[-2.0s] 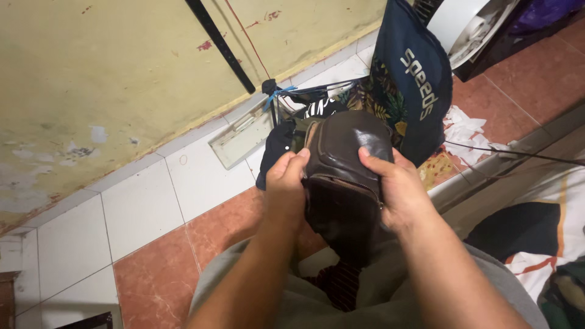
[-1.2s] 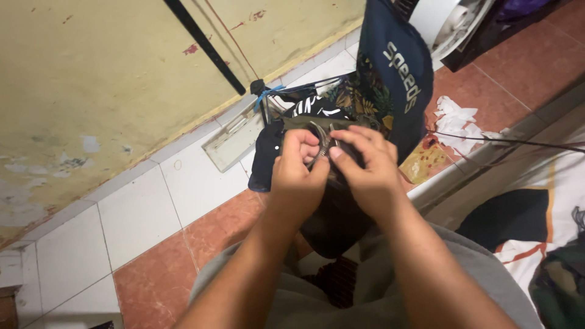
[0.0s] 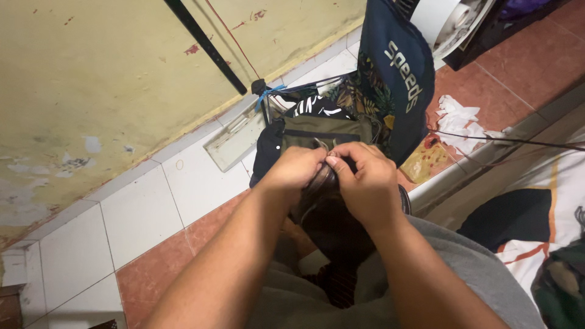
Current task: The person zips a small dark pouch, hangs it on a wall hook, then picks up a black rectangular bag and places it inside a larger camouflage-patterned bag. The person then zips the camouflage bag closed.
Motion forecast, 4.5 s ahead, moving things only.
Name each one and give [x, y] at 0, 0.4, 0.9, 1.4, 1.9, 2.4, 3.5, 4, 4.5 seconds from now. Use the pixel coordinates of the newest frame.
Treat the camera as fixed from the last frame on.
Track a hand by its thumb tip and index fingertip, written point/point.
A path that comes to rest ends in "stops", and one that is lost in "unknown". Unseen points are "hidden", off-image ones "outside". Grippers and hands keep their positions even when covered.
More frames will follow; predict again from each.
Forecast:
left hand: [325, 153]/[329, 165] [329, 146]/[333, 153] [327, 144]/[345, 163] [329, 150]/[338, 160] [327, 141]/[341, 155] [331, 151]/[345, 156] [316, 136]/[330, 153] [334, 166]/[337, 176] [334, 161]/[343, 160]
right hand: [330, 157]/[335, 153] [332, 161]/[339, 157] [333, 151]/[339, 149] [331, 163]/[334, 158] [332, 153]/[339, 151] [334, 154]/[339, 154] [322, 162]/[328, 155] [346, 150]/[354, 146] [336, 160]/[341, 156]

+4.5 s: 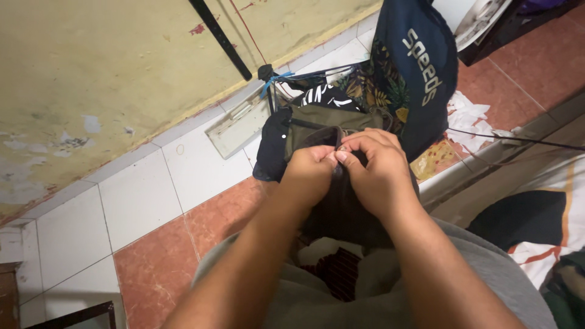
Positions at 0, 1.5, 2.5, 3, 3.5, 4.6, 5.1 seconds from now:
dark brown leather sling bag: [340, 199] [335, 211] [337, 188] [344, 187] [347, 179] [315, 166] [304, 162]
left hand: [339, 154]/[347, 153] [317, 176]/[315, 175] [312, 170]/[311, 171] [376, 145]/[350, 149] [354, 152]/[343, 159] [294, 134]/[298, 136] [284, 122]/[287, 119]
right hand: [341, 154]/[346, 150] [354, 136]/[354, 142] [378, 124]/[376, 128] [379, 124]/[377, 125] [385, 124]/[381, 126] [366, 118]/[348, 129] [328, 135]/[320, 130]

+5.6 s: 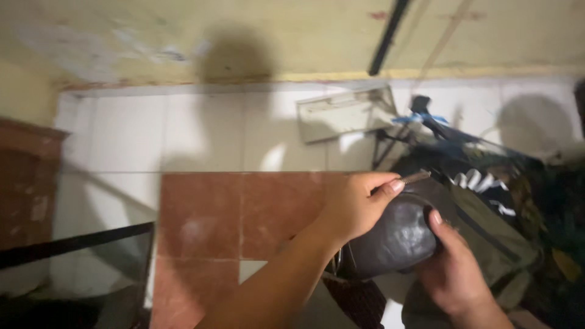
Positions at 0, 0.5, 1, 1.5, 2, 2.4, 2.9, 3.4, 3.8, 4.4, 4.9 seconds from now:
dark brown leather sling bag: [393, 230] [240, 138] [121, 119] [96, 53] outside outside outside outside outside outside hidden
left hand: [401, 183]/[399, 176] [220, 98]/[233, 95] [91, 102]/[99, 95] [50, 26]/[82, 25] outside outside outside outside outside outside [251, 23]/outside
right hand: [435, 215]/[412, 211] [307, 104]/[269, 119] [136, 43]/[134, 65] [69, 7]/[81, 29] outside outside outside outside outside outside [302, 93]/[318, 101]

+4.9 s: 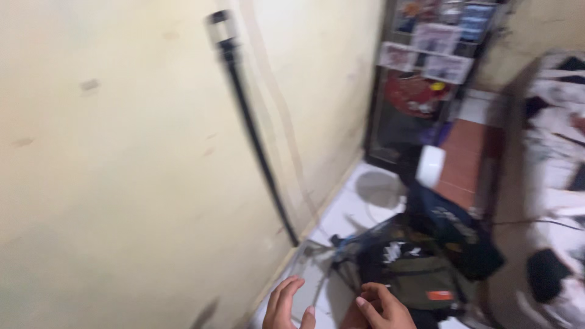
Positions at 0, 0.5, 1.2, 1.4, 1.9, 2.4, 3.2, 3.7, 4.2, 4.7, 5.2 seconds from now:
olive green pouch with orange label: [422, 285] [422, 285] [424, 262] [428, 272] [430, 268] [460, 239] [533, 197] [575, 115] [570, 118] [553, 120] [555, 163]
left hand: [306, 310]/[298, 284] [428, 278]/[421, 256] [423, 265]/[418, 249] [420, 269]/[414, 243] [412, 259]/[412, 255] [465, 215]/[467, 212] [482, 172]/[517, 184] [513, 96]/[514, 73] [521, 83]/[530, 66] [484, 97]/[504, 92] [535, 108]/[472, 75]
right hand: [362, 301]/[366, 290] [485, 290]/[493, 283] [474, 308]/[481, 311] [474, 298]/[478, 301] [477, 307]/[484, 309] [488, 256]/[502, 249] [568, 174]/[559, 167] outside outside outside [557, 114]/[560, 106]

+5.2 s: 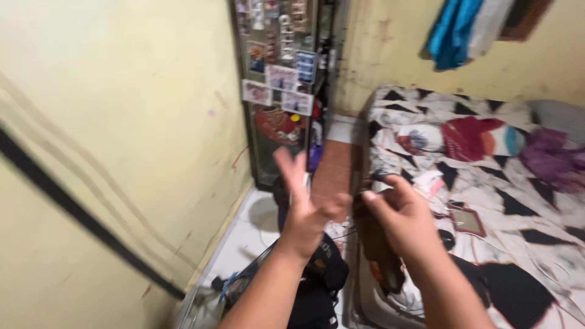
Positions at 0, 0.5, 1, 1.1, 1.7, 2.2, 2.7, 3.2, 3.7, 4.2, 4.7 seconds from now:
olive green pouch with orange label: [379, 247] [303, 313] outside outside outside outside outside hidden hidden hidden hidden
left hand: [336, 204]/[294, 156] [317, 285]/[303, 242] outside outside unknown
right hand: [371, 196]/[375, 185] [304, 288]/[304, 260] outside outside unknown

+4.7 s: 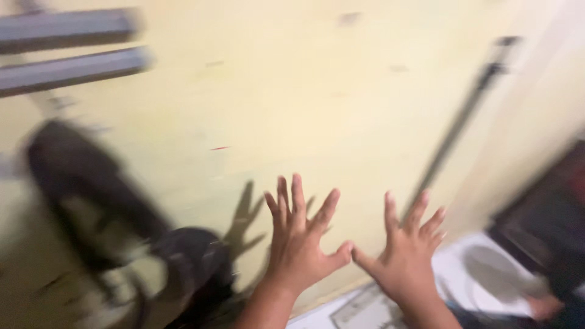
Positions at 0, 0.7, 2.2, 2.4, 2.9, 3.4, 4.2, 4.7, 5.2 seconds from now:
left hand: [349, 243]/[336, 189] outside outside outside outside outside outside outside outside
right hand: [349, 249]/[386, 193] outside outside outside outside outside outside outside outside

